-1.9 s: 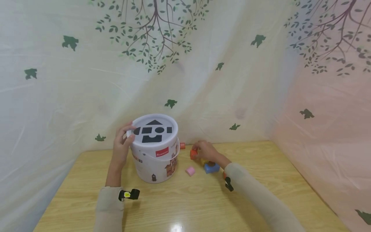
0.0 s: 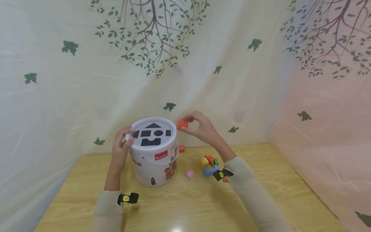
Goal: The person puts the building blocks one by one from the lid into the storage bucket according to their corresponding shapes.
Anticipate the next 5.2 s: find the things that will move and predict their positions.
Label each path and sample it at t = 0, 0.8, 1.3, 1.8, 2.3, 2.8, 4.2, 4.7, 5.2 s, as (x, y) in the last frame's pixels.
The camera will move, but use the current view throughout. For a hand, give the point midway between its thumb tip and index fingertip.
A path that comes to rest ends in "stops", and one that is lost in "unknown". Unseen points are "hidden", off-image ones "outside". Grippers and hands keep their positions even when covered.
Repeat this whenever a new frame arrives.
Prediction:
orange cube block: (182, 124) (155, 126) (146, 127) (147, 130) (146, 130) (146, 132) hidden hidden hidden
right hand: (183, 125) (156, 126) (147, 126) (146, 129) (146, 130) (147, 131) (156, 123) (181, 128) (188, 160)

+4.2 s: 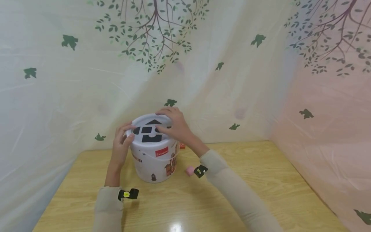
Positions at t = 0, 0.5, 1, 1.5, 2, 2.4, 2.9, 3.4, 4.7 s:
pink block: (190, 170) (190, 170) (190, 170) (189, 170) (189, 170) (190, 172) (189, 173) (189, 174) (190, 145)
right hand: (157, 120) (182, 125) (189, 157) (189, 168) (190, 172) (191, 173) (189, 174) (188, 175) (191, 145)

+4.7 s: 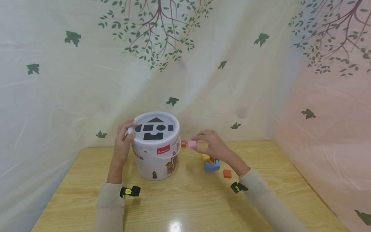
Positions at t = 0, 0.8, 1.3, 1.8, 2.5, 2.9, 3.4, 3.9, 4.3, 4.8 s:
pink block: (192, 144) (158, 124) (141, 125) (139, 126) hidden hidden hidden hidden hidden hidden
right hand: (193, 144) (160, 123) (143, 124) (139, 124) (139, 125) (147, 123) (173, 119) (191, 130) (187, 139) (184, 144)

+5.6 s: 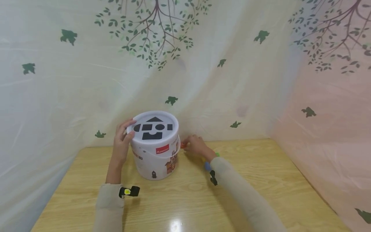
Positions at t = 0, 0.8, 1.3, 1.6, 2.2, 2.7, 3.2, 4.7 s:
red-orange block with white print: (183, 145) (183, 146) (183, 149) (185, 153) (187, 159) (189, 162) (189, 156) (171, 119)
right hand: (183, 148) (184, 149) (184, 151) (187, 154) (187, 160) (189, 162) (189, 157) (172, 119)

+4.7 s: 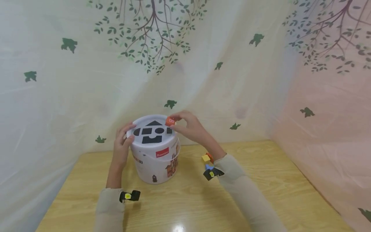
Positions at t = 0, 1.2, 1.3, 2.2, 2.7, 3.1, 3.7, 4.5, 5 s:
red-orange block with white print: (170, 122) (146, 128) (146, 129) hidden hidden hidden hidden hidden hidden
right hand: (170, 122) (147, 129) (147, 129) (148, 129) (148, 129) (152, 125) (194, 131) (208, 156) (207, 157)

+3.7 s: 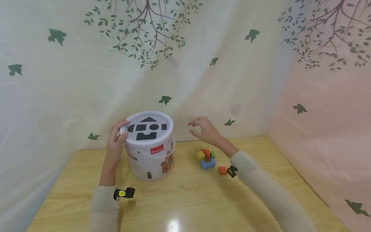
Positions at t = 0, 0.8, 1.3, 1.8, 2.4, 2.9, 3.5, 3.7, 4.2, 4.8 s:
yellow cube block: (201, 155) (201, 155) (200, 154) (198, 154) (195, 153) (194, 154) (192, 153) (193, 151) (192, 140) (189, 128)
right hand: (189, 128) (203, 152) (201, 153) (199, 153) (196, 153) (195, 154) (193, 152) (193, 150) (192, 141) (189, 128)

